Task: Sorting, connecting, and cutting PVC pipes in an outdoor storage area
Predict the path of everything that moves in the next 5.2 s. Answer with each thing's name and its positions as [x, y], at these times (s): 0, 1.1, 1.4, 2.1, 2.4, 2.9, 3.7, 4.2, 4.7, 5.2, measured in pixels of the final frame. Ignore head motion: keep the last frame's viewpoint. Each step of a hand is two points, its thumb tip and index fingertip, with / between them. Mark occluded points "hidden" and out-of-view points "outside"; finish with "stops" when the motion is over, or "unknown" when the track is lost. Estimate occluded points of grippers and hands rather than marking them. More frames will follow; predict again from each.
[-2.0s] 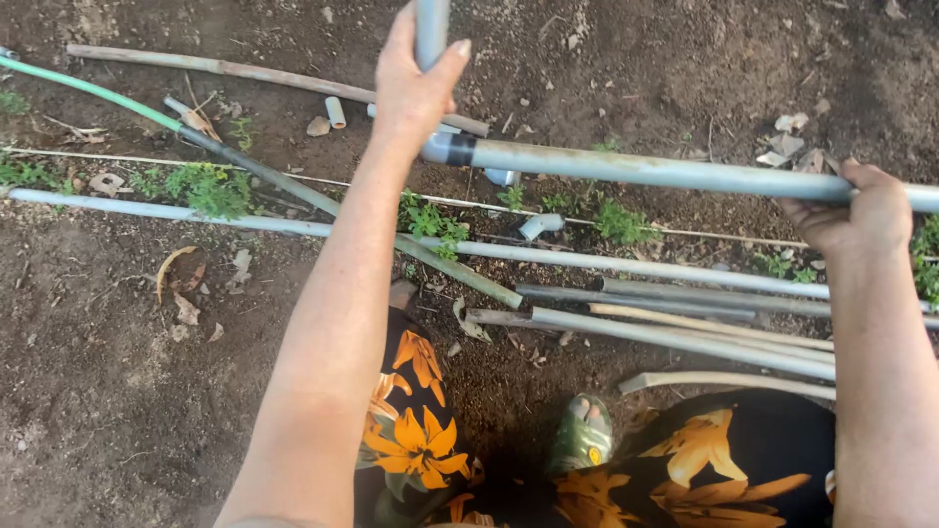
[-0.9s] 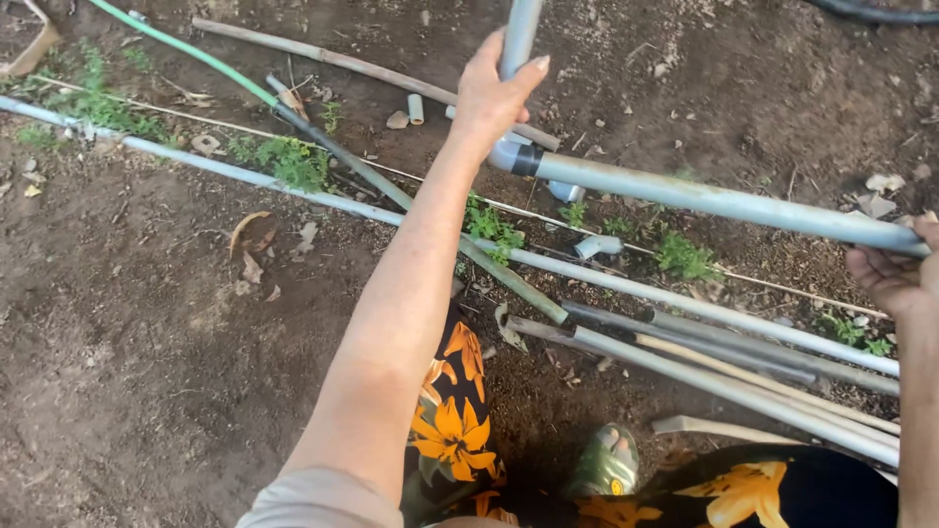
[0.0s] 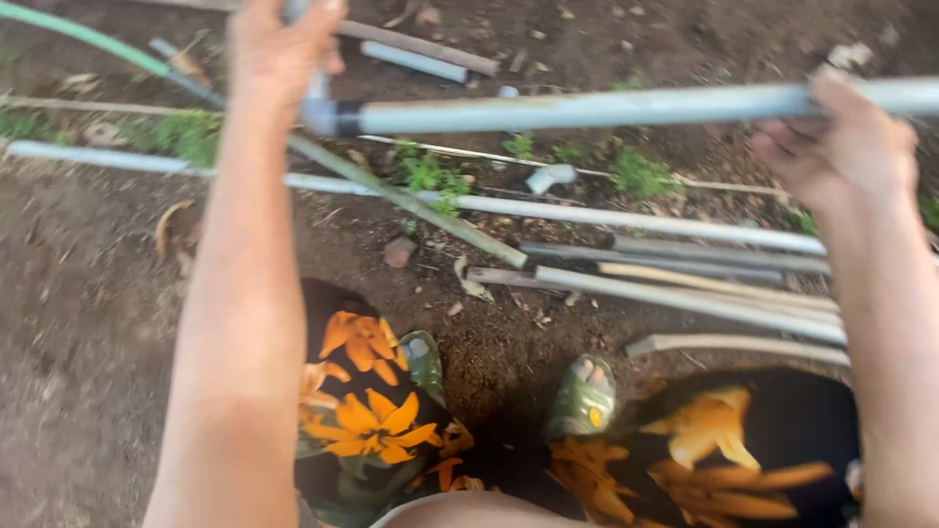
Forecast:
L-shaped grey PVC pipe with elbow: [514, 113] [593, 103] [594, 100] [532, 130] [543, 126] [535, 125] [574, 144] [685, 138] stops
bent flattened tan pipe: [748, 345] [748, 345] [748, 345] [748, 345] [748, 345] [748, 345] outside hidden outside [821, 66]
long light blue-grey PVC pipe: [748, 312] [748, 312] [748, 312] [748, 312] [748, 312] [748, 312] [819, 295] [824, 301] [663, 273] [670, 250]
rust-stained grey PVC pipe: [502, 277] [502, 277] [502, 277] [502, 277] [502, 277] [502, 277] [731, 274] [669, 276] [610, 254] [601, 238]
thin curved brown pipe: [748, 295] [748, 295] [748, 295] [748, 295] [748, 295] [748, 295] [859, 272] outside [778, 235] [738, 204]
left hand: [334, 10]/[322, 4] [351, 11]/outside [344, 5]/outside [357, 63]/[321, 55] [355, 56]/[328, 40] [350, 72]/[318, 34] [411, 119]/[404, 78] [637, 272]/[668, 161] [562, 82]/[596, 40] unknown
right hand: [836, 82]/[817, 92] [838, 76]/[815, 86] [840, 75]/[817, 80] [664, 122]/[660, 119] [670, 257]/[661, 260] [653, 293]/[647, 289] [753, 304]/[753, 298] [762, 233]/[768, 211] [706, 264]/[715, 251] [710, 245]/[718, 240]

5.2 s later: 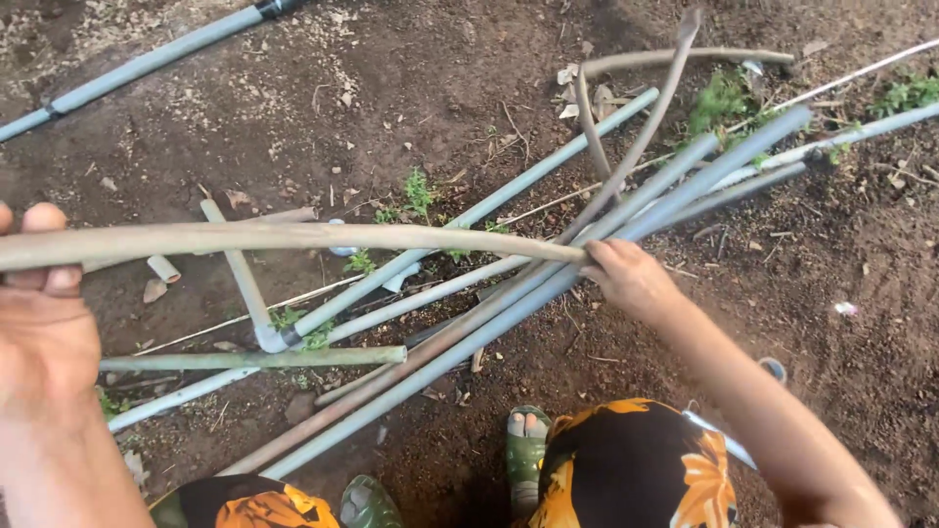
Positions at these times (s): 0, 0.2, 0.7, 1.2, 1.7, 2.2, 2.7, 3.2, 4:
bent flattened tan pipe: [396, 236] [401, 230] [436, 235] [438, 240] [504, 199] [479, 244] [471, 241] [441, 257] [492, 258]
long light blue-grey PVC pipe: [558, 283] [569, 274] [486, 274] stops
rust-stained grey PVC pipe: [499, 301] [510, 294] [453, 268] stops
thin curved brown pipe: [572, 230] [555, 224] [485, 254] stops
right hand: [585, 264]/[590, 255] [604, 261]/[611, 245] [627, 238]/[643, 215] [687, 192]/[626, 201] [852, 77]/[841, 88] [627, 186]/[623, 187] [626, 190]/[612, 206] [606, 212]/[601, 216] [603, 225]/[602, 225]

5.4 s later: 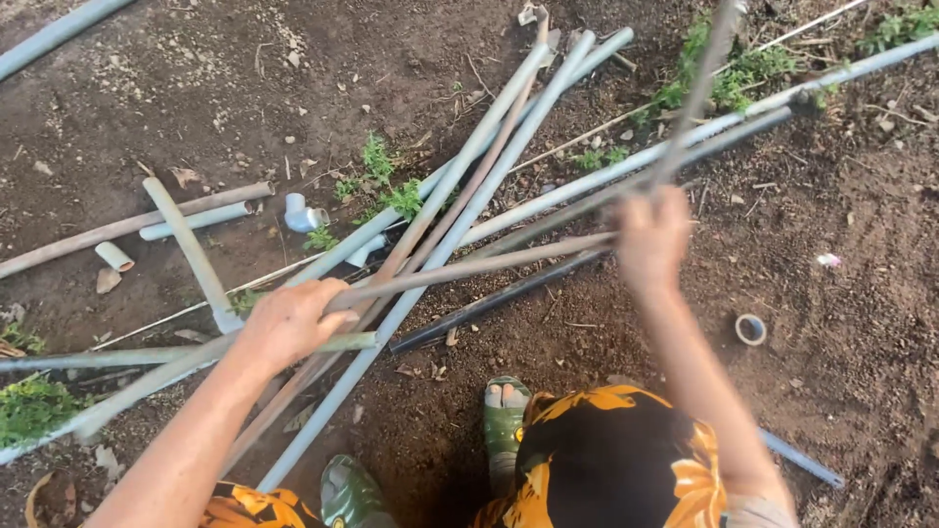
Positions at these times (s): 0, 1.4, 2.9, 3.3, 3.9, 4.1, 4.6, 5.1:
L-shaped grey PVC pipe with elbow: [389, 217] [383, 253] hidden [258, 274] [259, 328] [259, 363] [233, 369] [211, 338]
bent flattened tan pipe: [514, 258] [685, 231] stops
left hand: [345, 322]/[343, 295] [305, 323]/[296, 292] unknown
right hand: [625, 191]/[631, 196] [588, 257]/[574, 231] [570, 214]/[584, 161] [582, 177]/[610, 127] [551, 177]/[540, 195] [510, 225]/[502, 217] [489, 257]/[486, 233] [574, 233]/[576, 227]

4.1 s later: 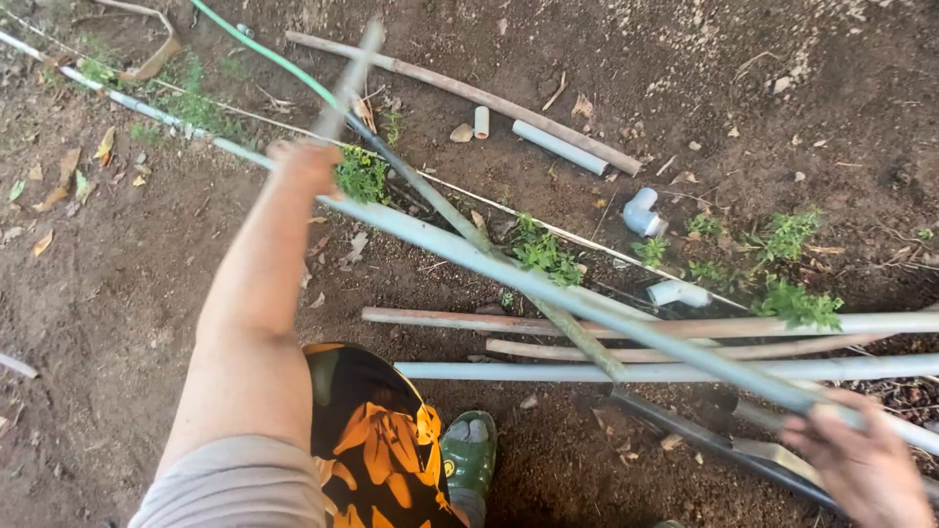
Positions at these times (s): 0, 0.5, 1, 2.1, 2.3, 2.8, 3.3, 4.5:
L-shaped grey PVC pipe with elbow: [514, 276] [509, 268] [537, 241] [526, 250] [527, 252] [530, 270] [524, 269] [522, 257]
dark grey straight pipe: [766, 418] [766, 418] [766, 418] outside outside outside outside outside
left hand: [337, 197]/[332, 169] [622, 367]/[653, 328] [635, 293]/[651, 271] [621, 312]/[630, 301] [619, 316]/[628, 303] [619, 338]/[628, 328] [616, 346]/[621, 334] [610, 325]/[620, 305]
right hand: [826, 413]/[822, 395] [795, 427]/[810, 401] [894, 501]/[902, 499] outside outside outside outside outside

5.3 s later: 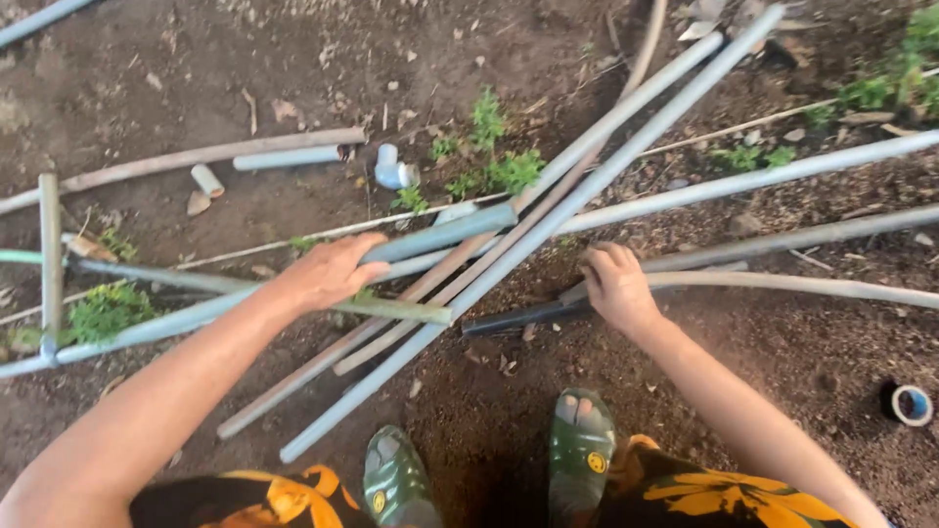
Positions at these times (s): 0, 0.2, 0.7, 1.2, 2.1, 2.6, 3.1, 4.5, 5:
L-shaped grey PVC pipe with elbow: [252, 298] [246, 300] [247, 312] [232, 313] [239, 300] [232, 307] [237, 299] [235, 299] [241, 304]
long light blue-grey PVC pipe: [543, 230] [543, 230] [566, 233] [609, 259] [572, 315] [572, 315] [572, 315] [628, 293] [609, 315]
rust-stained grey PVC pipe: [477, 243] [477, 243] [477, 243] [477, 243] [509, 244] [632, 294] [715, 250] [607, 293] [607, 293]
left hand: [385, 268]/[385, 241] [381, 270]/[379, 244] [386, 279]/[382, 255] [383, 278]/[379, 253] [356, 289]/[354, 262] [352, 284]/[352, 256] [343, 274]/[344, 247] [354, 283]/[353, 260] [358, 291]/[357, 265]
right hand: [585, 271]/[583, 256] [545, 281]/[534, 258] [537, 280]/[531, 250] [533, 269]/[520, 242] [524, 247]/[511, 232] [615, 294]/[612, 289] [777, 228]/[777, 206] [673, 284]/[665, 260] [645, 314]/[656, 289]

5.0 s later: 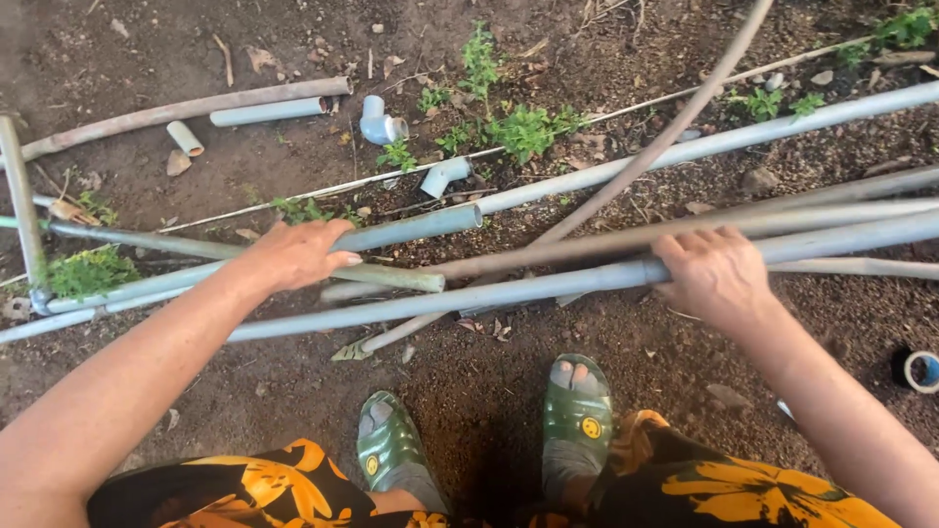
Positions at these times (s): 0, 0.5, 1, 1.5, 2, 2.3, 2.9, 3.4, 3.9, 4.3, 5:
L-shaped grey PVC pipe with elbow: [220, 271] [197, 292] [197, 292] [197, 292] [197, 292] [197, 292] [197, 292] [197, 292] [197, 292] [220, 301] outside
long light blue-grey PVC pipe: [624, 274] [679, 251] [552, 273] [491, 252] [476, 248] [465, 252] [430, 240] [429, 238] [633, 160] hidden hidden
left hand: [354, 256]/[353, 229] [346, 235]/[347, 218] [398, 261]/[404, 226] [374, 258]/[358, 242] [367, 256]/[359, 243] [377, 267]/[373, 262] [312, 224]/[309, 204] [333, 239]/[328, 220] [437, 242]/[435, 187] [436, 254]/[450, 231] [440, 145]/[434, 107]
right hand: [658, 275]/[670, 248] [841, 230]/[855, 205] [735, 220]/[738, 218] [638, 249]/[653, 230] [640, 254]/[655, 231] [632, 237]/[647, 217] [603, 290]/[603, 267] [612, 266]/[620, 246] [696, 213]/[722, 195] outside unknown

